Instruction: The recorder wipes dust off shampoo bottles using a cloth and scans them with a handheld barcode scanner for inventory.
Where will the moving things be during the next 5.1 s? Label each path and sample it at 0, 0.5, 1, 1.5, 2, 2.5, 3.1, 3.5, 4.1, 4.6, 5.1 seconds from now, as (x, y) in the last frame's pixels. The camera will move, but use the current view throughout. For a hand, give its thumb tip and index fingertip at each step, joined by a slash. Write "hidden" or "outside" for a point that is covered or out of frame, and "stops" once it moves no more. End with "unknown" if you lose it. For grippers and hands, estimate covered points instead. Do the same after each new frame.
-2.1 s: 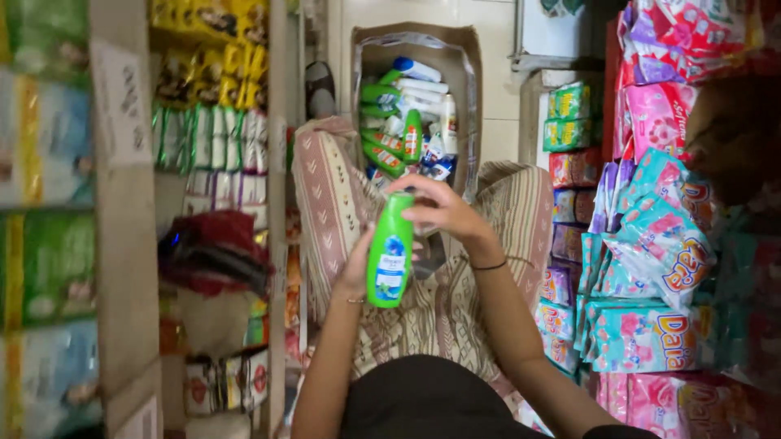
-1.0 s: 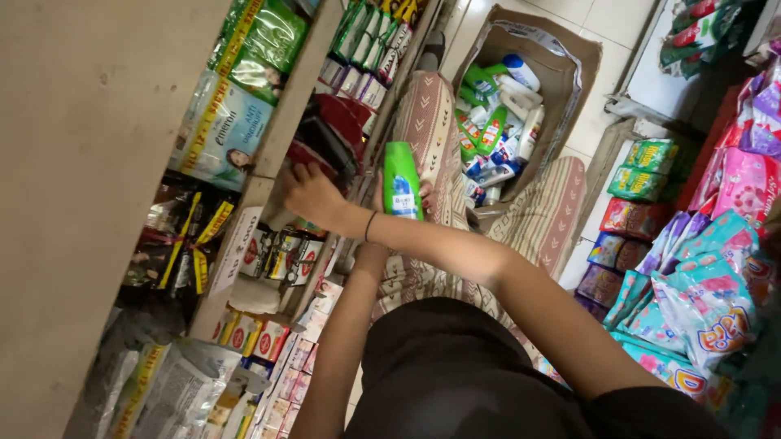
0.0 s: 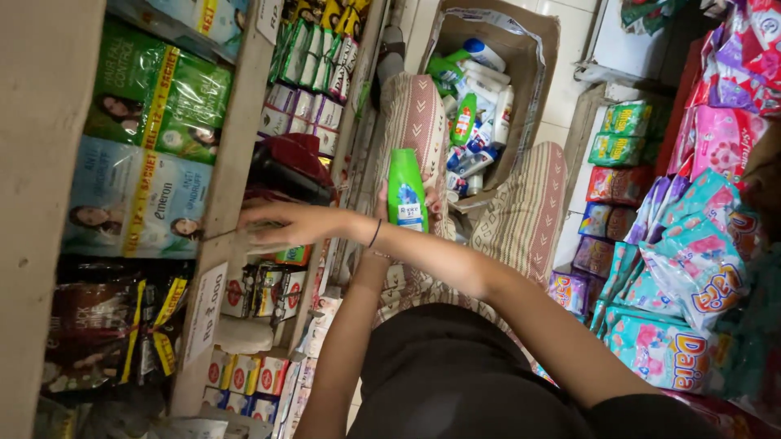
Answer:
green shampoo bottle: (406, 196) (411, 167) (427, 206) (417, 220) (421, 193) (428, 222) (427, 207) (430, 217) (429, 206) (414, 225) (405, 217)
beige cloth: (262, 232) (406, 209) (420, 165) (422, 159) (438, 234) (428, 163) (457, 225) (434, 150) (447, 234) (442, 162) (423, 173)
left hand: (386, 176)/(429, 179) (394, 207)/(408, 167) (401, 174)/(434, 163) (395, 182)/(427, 168) (403, 181)/(445, 177) (414, 195)/(437, 189) (411, 188)/(435, 187) (417, 190)/(435, 187) (411, 187)/(428, 187) (397, 181)/(415, 174) (401, 187)/(408, 175)
right hand: (256, 238)/(239, 225) (393, 242)/(404, 173) (418, 164)/(418, 147) (407, 186)/(428, 135) (455, 250)/(450, 222) (444, 185)/(429, 164) (487, 237)/(469, 219) (456, 179)/(439, 161) (476, 252)/(454, 235) (433, 208)/(428, 171) (574, 197)/(568, 186)

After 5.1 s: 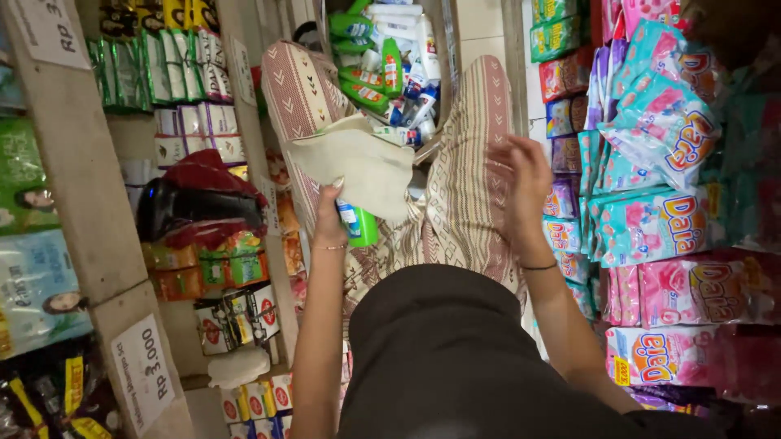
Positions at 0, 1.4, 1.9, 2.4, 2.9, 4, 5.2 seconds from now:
green shampoo bottle: (354, 213) hidden hidden (361, 282) (356, 198) (390, 237) (374, 206)
beige cloth: (354, 165) (335, 264) (345, 248) (355, 232) (353, 149) (376, 190) (358, 211)
left hand: (340, 184)/(347, 168) (331, 263)/(336, 251) unknown
right hand: (515, 152)/(507, 141) (559, 118)/(545, 120) (572, 110)/(556, 112) (546, 98)/(530, 99) (548, 164)/(533, 163) (394, 202)/(383, 169) (364, 236)/(338, 182)

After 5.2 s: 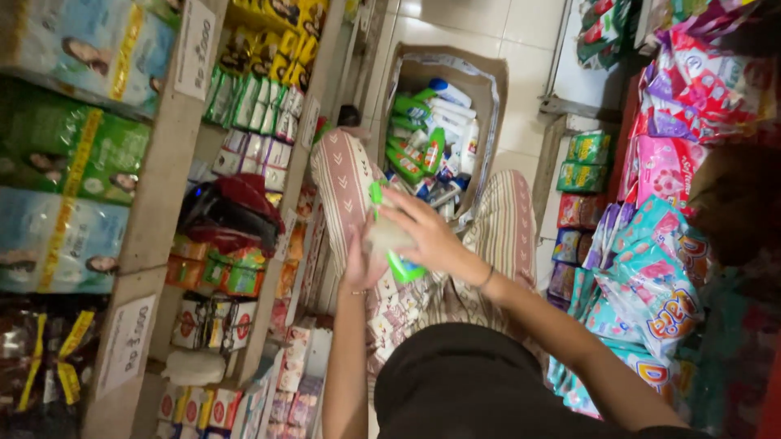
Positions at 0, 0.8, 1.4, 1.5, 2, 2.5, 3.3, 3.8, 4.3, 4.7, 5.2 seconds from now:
green shampoo bottle: (395, 237) (399, 226) (404, 259) (394, 224) (384, 228) (378, 232) (366, 238) (371, 246) (358, 236) stops
beige cloth: (388, 232) (404, 288) (395, 221) (395, 267) (409, 160) (386, 290) (372, 286) (357, 186) (393, 251) (410, 207) (380, 290)
left hand: (350, 225)/(379, 205) (353, 219)/(395, 193) (380, 225)/(394, 213) (377, 219)/(396, 218) (361, 210)/(397, 209) (347, 214)/(381, 197) (336, 224)/(379, 194) (333, 220)/(368, 196) (316, 219)/(374, 181) (322, 220)/(370, 189) (327, 228)/(365, 194)
right hand: (387, 253)/(379, 206) (411, 309)/(389, 290) (395, 242)/(383, 227) (401, 281)/(387, 271) (409, 187)/(403, 158) (391, 308)/(376, 292) (380, 304)/(364, 294) (357, 208)/(345, 182) (405, 272)/(386, 255) (414, 218)/(404, 205) (394, 315)/(373, 302)

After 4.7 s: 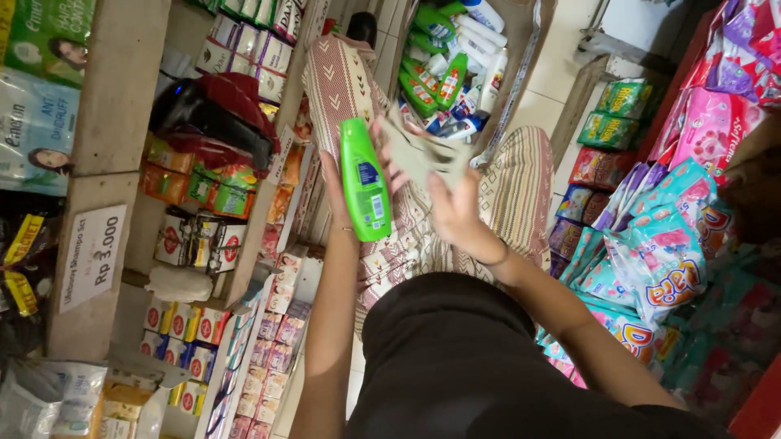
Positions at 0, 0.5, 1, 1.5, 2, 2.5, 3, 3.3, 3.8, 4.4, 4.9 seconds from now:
green shampoo bottle: (364, 179) (359, 182) (358, 178) (360, 173) (359, 175) (362, 175) (372, 184) (384, 205) stops
beige cloth: (423, 156) (372, 243) (396, 269) (391, 239) (399, 240) (399, 239) (455, 160) (399, 157) (392, 147) (371, 176) (364, 150)
left hand: (313, 153)/(374, 123) (319, 164)/(368, 129) (316, 160)/(362, 136) (320, 153)/(362, 137) (320, 155)/(362, 137) (326, 156)/(365, 137) (338, 162)/(379, 163) (370, 205)/(401, 186) (380, 209)/(406, 190) (387, 208)/(407, 175) (388, 211)/(409, 193)
right hand: (426, 171)/(415, 152) (384, 273)/(363, 256) (396, 275)/(404, 245) (385, 233)/(397, 198) (393, 234)/(390, 210) (393, 231)/(412, 198) (466, 158)/(477, 145) (408, 165)/(402, 151) (395, 161)/(394, 140) (376, 187)/(369, 160) (366, 163)/(375, 143)

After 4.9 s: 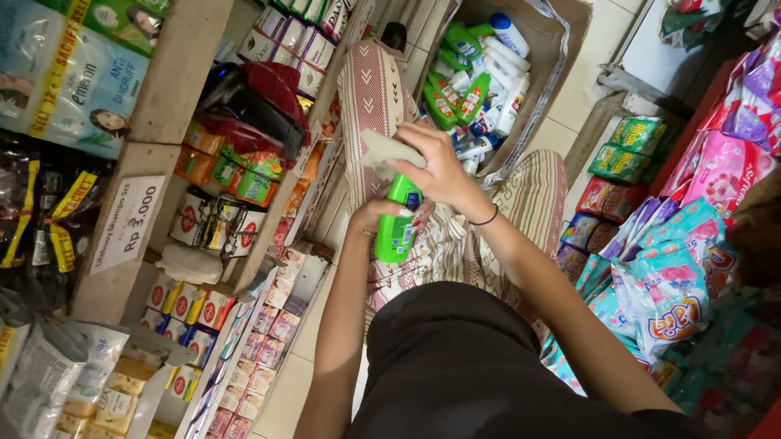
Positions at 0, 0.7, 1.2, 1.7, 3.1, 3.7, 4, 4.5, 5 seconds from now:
green shampoo bottle: (399, 212) (344, 265) (285, 368) outside outside (267, 357) (349, 247) (430, 194) (418, 200)
beige cloth: (389, 151) (293, 73) (284, 54) stops
dark red checked cloth: (259, 100) (259, 100) (259, 100) (259, 100) (239, 62) (364, 68) (449, 149) (402, 241) (387, 261)
black handheld barcode scanner: (253, 104) (253, 104) (204, 112) (200, 124) (230, 134) stops
left hand: (404, 213)/(424, 198) (346, 279)/(363, 244) (256, 398)/(278, 344) outside outside (224, 389)/(218, 282) (297, 240)/(327, 166) (399, 179)/(421, 154) (373, 186)/(413, 150)
right hand: (389, 164)/(400, 146) (279, 100)/(296, 38) (222, 141)/(195, 101) (203, 156)/(187, 111) (242, 64)/(225, 40) (391, 78)/(357, 40) (451, 188)/(463, 130) (407, 265)/(398, 235) (398, 278)/(384, 256)

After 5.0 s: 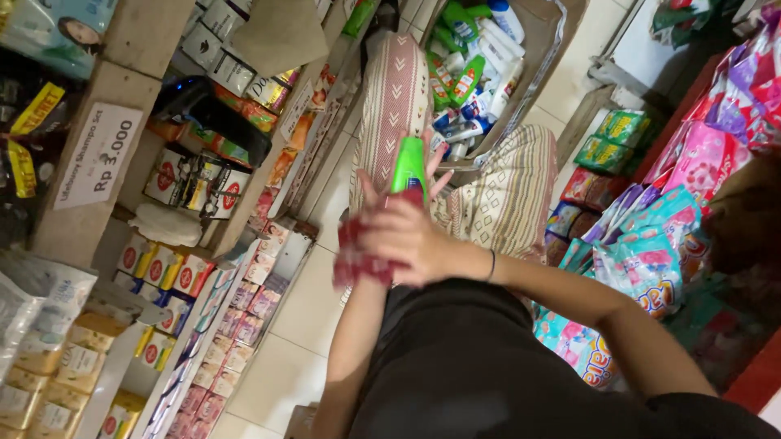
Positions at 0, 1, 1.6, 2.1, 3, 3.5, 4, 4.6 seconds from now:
green shampoo bottle: (406, 189) (383, 177) (369, 181) (366, 203) (371, 207) (380, 172) (369, 171) (374, 184)
dark red checked cloth: (372, 248) (370, 233) (376, 231) (346, 141) (342, 137) (381, 229) (383, 178) (385, 234)
left hand: (362, 172)/(404, 139) (337, 170)/(373, 132) (350, 176)/(372, 140) (327, 181)/(348, 150) (339, 179)/(358, 150) (358, 159)/(384, 133) (351, 175)/(376, 160) (345, 168)/(370, 133)
right hand: (382, 265)/(369, 242) (378, 258)/(364, 237) (382, 256)/(386, 243) (346, 183)/(336, 142) (356, 179)/(338, 145) (392, 271)/(371, 244) (373, 225)/(385, 167) (381, 267)/(378, 226)

